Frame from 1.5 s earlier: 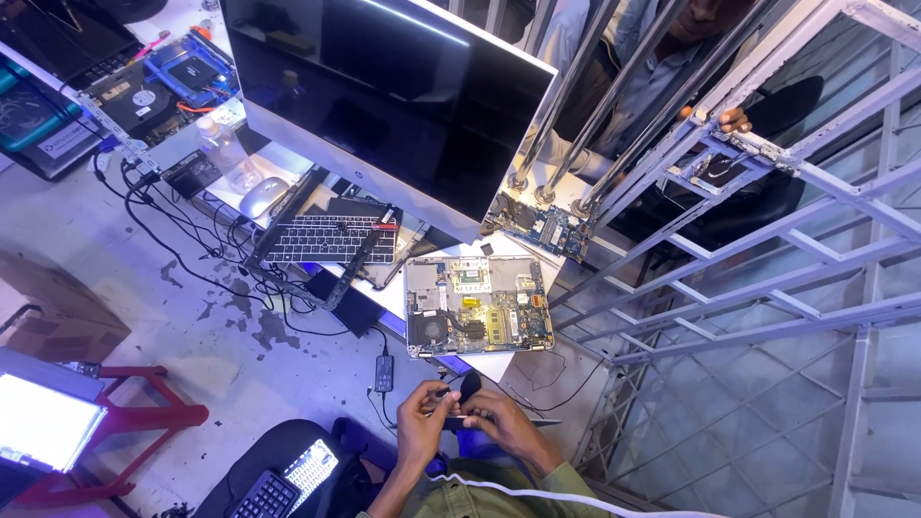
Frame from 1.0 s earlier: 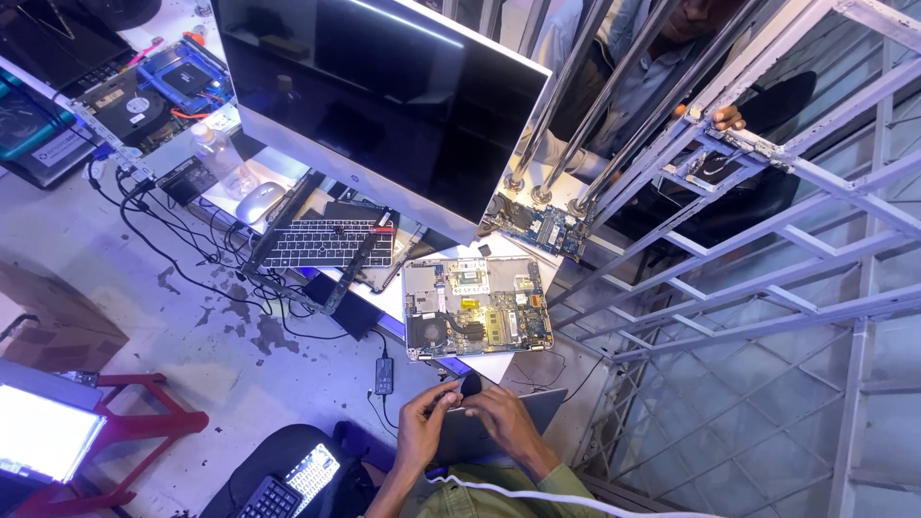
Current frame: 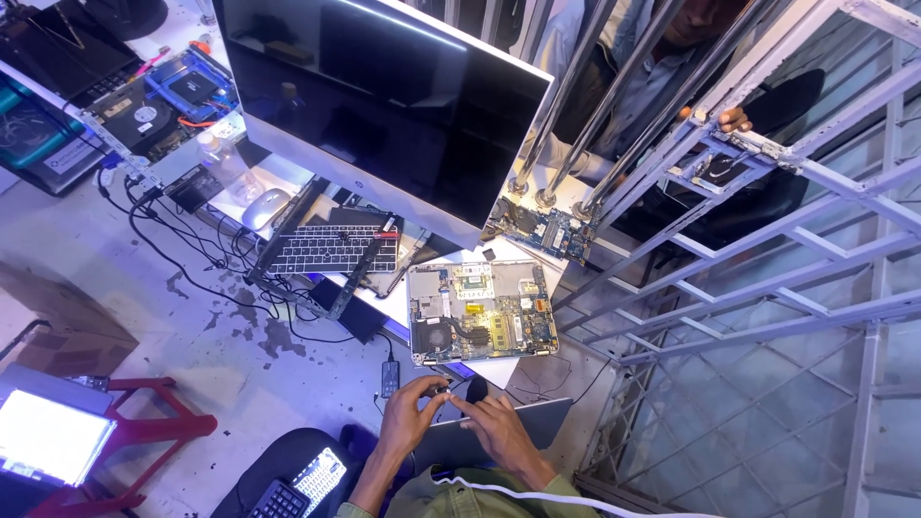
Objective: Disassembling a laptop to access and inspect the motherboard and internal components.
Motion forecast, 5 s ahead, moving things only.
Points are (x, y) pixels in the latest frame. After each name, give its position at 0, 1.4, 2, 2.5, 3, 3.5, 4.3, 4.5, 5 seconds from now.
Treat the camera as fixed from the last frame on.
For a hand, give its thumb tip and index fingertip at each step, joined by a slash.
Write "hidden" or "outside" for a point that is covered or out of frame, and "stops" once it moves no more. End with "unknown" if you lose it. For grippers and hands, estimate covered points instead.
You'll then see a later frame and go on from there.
thin grey laptop screen panel: (492, 435) (500, 427) (495, 432) (494, 431) (496, 429) (500, 418) (518, 397) (509, 402) (495, 395)
left hand: (450, 395)/(448, 382) (455, 392)/(457, 382) (453, 411)/(437, 399) (452, 414)/(442, 422) (452, 415)/(449, 419) (455, 396)/(447, 380) (463, 374)/(464, 362) (457, 367)/(460, 354) (451, 357)/(456, 351)
right hand: (464, 423)/(451, 397) (468, 420)/(460, 415) (471, 419)/(459, 413) (460, 426)/(462, 410) (468, 429)/(473, 422) (469, 424)/(466, 395) (480, 407)/(480, 374) (473, 404)/(471, 377) (462, 395)/(463, 360)

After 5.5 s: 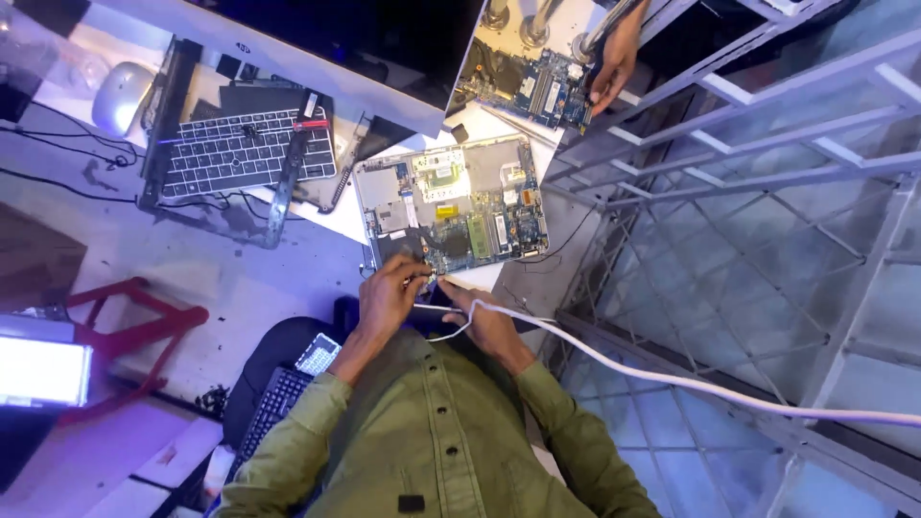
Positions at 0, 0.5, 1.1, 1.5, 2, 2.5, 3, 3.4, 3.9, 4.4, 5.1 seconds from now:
left hand: (425, 275)/(429, 269) (429, 273)/(430, 266) (427, 275)/(429, 267) (415, 273)/(416, 254) (423, 269)/(371, 244) (421, 270)/(370, 245) (429, 259)/(380, 236) stops
right hand: (438, 315)/(434, 275) (443, 314)/(438, 274) (446, 313)/(438, 270) (446, 310)/(437, 269) (447, 309)/(438, 268) (447, 310)/(437, 267) (446, 309)/(440, 257) stops

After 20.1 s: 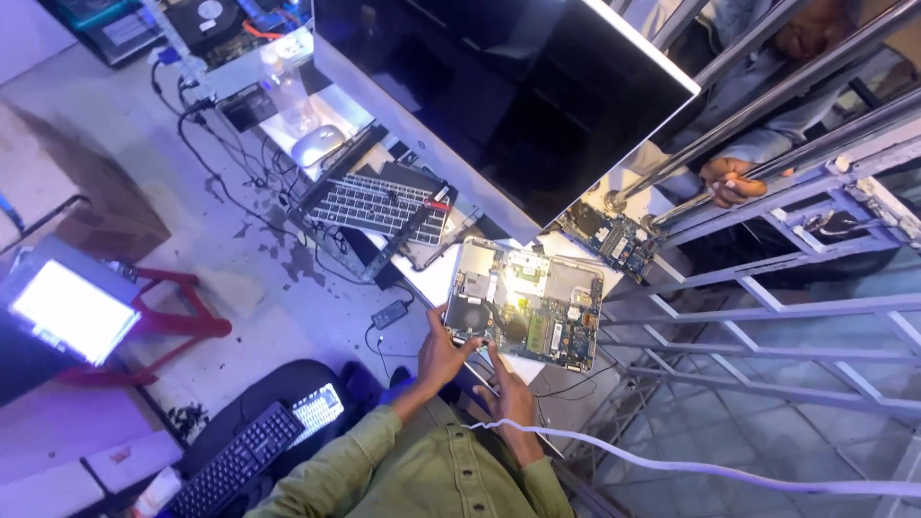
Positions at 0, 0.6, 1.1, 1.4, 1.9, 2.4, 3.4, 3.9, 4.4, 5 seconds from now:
left hand: (483, 338)/(447, 308) (475, 337)/(447, 307) (468, 345)/(447, 302) (471, 348)/(479, 334) (473, 347)/(483, 347) (473, 345)/(483, 346) (479, 346)/(483, 341) stops

